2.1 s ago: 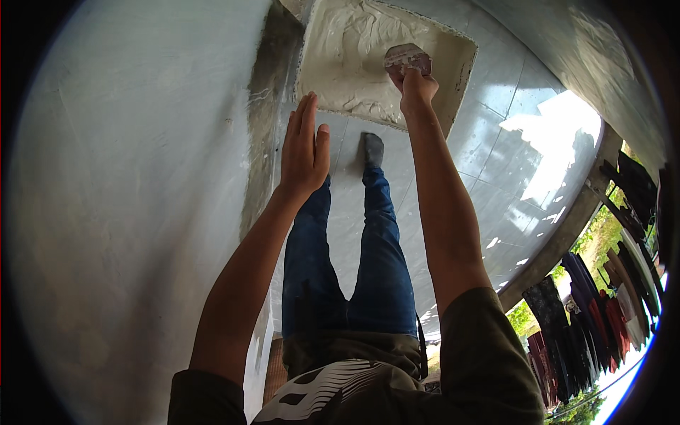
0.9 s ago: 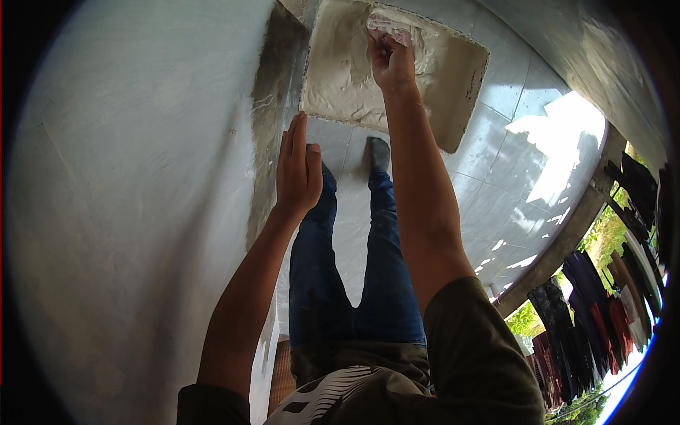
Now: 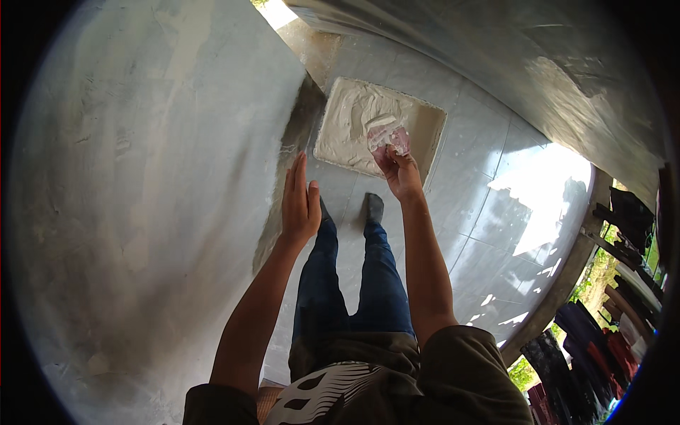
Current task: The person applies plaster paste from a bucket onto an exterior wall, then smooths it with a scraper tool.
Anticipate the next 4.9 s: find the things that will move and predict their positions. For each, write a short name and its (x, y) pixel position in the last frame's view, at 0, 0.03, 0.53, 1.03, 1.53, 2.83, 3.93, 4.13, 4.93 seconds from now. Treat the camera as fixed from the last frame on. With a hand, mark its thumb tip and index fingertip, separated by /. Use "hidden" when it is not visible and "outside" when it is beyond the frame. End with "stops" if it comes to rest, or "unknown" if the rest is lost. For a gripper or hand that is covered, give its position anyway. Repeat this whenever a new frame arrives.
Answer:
pink plastic scraper: (388, 138) (389, 138) (402, 136) (413, 123) (416, 94) hidden hidden hidden hidden
right hand: (391, 147)/(387, 142) (392, 146)/(389, 141) (407, 145)/(402, 137) (422, 140)/(412, 122) (421, 113)/(410, 93) unknown

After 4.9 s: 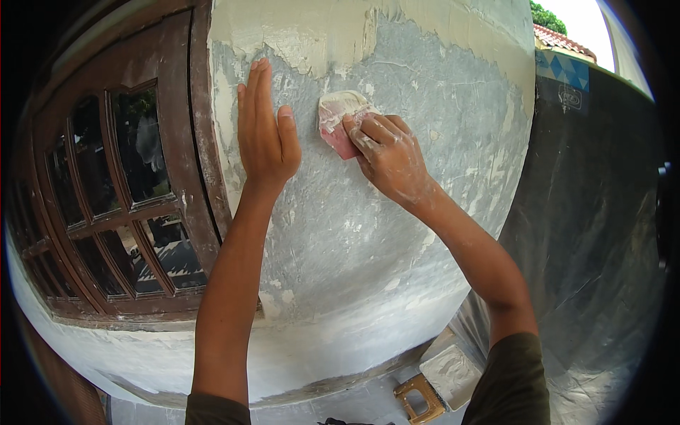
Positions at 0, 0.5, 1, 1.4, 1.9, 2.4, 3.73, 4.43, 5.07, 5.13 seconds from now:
pink plastic scraper: (344, 121) (368, 72) (374, 42) (374, 29) (356, 55) (347, 86) (389, 26) (379, 74) (354, 119) (355, 118)
right hand: (359, 138)/(349, 113) (378, 96)/(370, 73) (384, 64)/(377, 44) (384, 62)/(378, 35) (367, 84)/(360, 61) (365, 105)/(356, 80) (400, 50)/(392, 31) (384, 97)/(380, 76) (364, 130)/(356, 110) (363, 140)/(354, 118)

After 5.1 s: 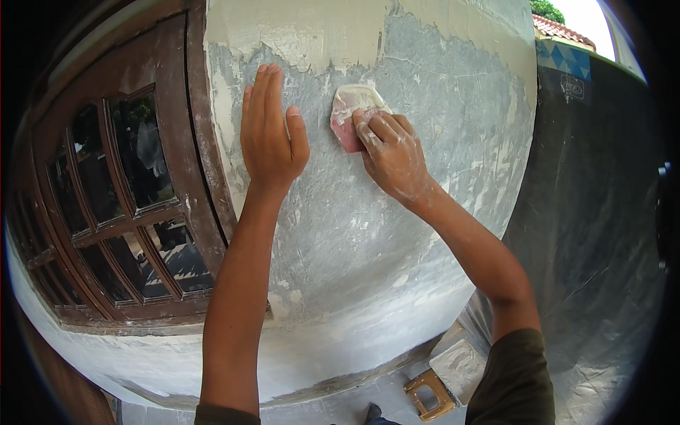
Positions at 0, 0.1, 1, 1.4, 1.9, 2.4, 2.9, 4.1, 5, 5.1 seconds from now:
pink plastic scraper: (356, 116) (357, 115) (374, 64) (370, 18) (368, 27) (374, 37) (385, 57) (393, 27) (374, 122) (377, 85)
right hand: (367, 127)/(358, 107) (366, 137)/(356, 115) (382, 91)/(375, 64) (382, 36)/(376, 10) (377, 56)/(371, 33) (380, 66)/(375, 40) (392, 86)/(385, 55) (401, 50)/(396, 28) (383, 140)/(375, 116) (385, 112)/(379, 85)

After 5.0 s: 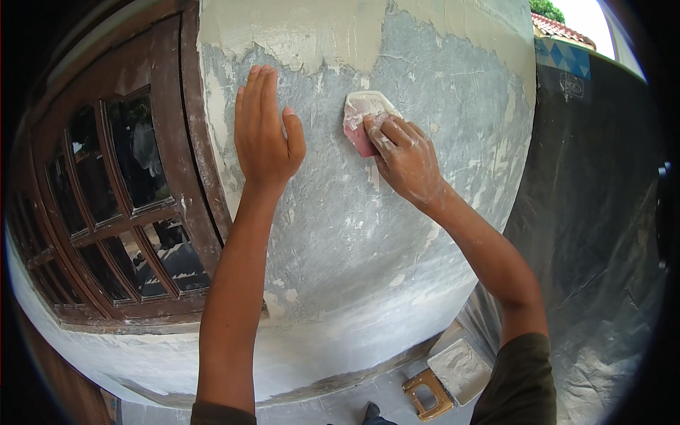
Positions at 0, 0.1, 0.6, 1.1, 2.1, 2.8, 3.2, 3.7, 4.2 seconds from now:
pink plastic scraper: (368, 121) (370, 84) (358, 102) (345, 109) (346, 98) (482, 302) (483, 363) (445, 394) (433, 400)
right hand: (377, 139)/(368, 115) (379, 111)/(372, 84) (367, 129)/(357, 99) (357, 134)/(343, 109) (357, 123)/(350, 96) (481, 321)/(483, 301) (480, 373)/(482, 366) (442, 399)/(443, 395) (430, 405)/(433, 402)

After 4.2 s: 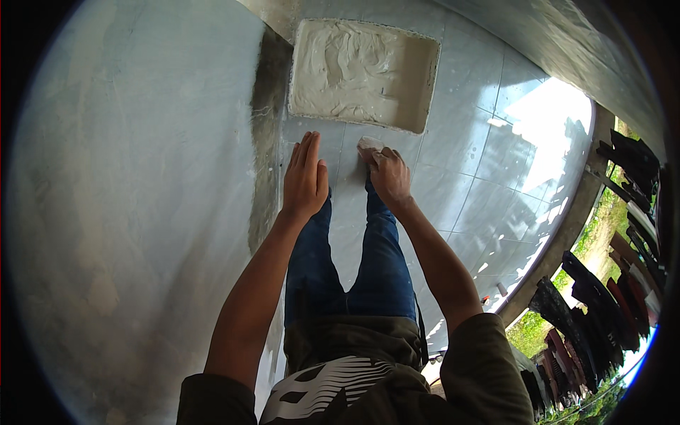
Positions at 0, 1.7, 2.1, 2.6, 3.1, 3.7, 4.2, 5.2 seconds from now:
pink plastic scraper: (370, 150) (363, 114) (378, 116) (402, 73) (373, 47) (365, 44) (344, 58) hidden
left hand: (320, 162)/(317, 134) (314, 168)/(310, 142) (311, 161)/(307, 135) (304, 137)/(299, 110) (301, 126)/(297, 100) (292, 134)/(288, 108) (269, 125)/(262, 95) unknown
right hand: (373, 164)/(373, 153) (379, 115)/(375, 116) (393, 116)/(388, 114) (404, 80)/(405, 77) (368, 51)/(370, 49) (361, 48)/(359, 46) (347, 67)/(344, 64) unknown

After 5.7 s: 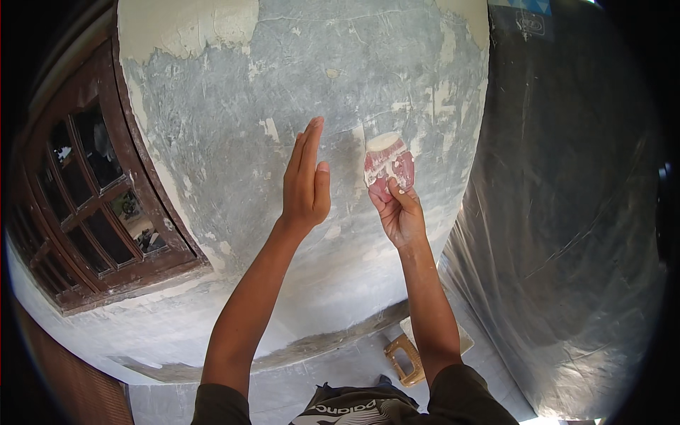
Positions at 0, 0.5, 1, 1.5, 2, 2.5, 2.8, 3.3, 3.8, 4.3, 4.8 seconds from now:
pink plastic scraper: (388, 165) (361, 96) outside (273, 52) (276, 51) (289, 13) (288, 9) (274, 38) (265, 59) (279, 72) (282, 74)
left hand: (318, 160)/(316, 119) (287, 104)/(281, 66) (214, 76)/(200, 47) unknown
right hand: (394, 180)/(386, 168) (370, 107)/(361, 97) outside (292, 60)/(281, 41) (288, 72)/(272, 50) (301, 33)/(292, 14) (300, 36)/(289, 13) (290, 57)/(276, 35) (284, 71)/(267, 48) (297, 84)/(279, 59) (299, 85)/(283, 63)

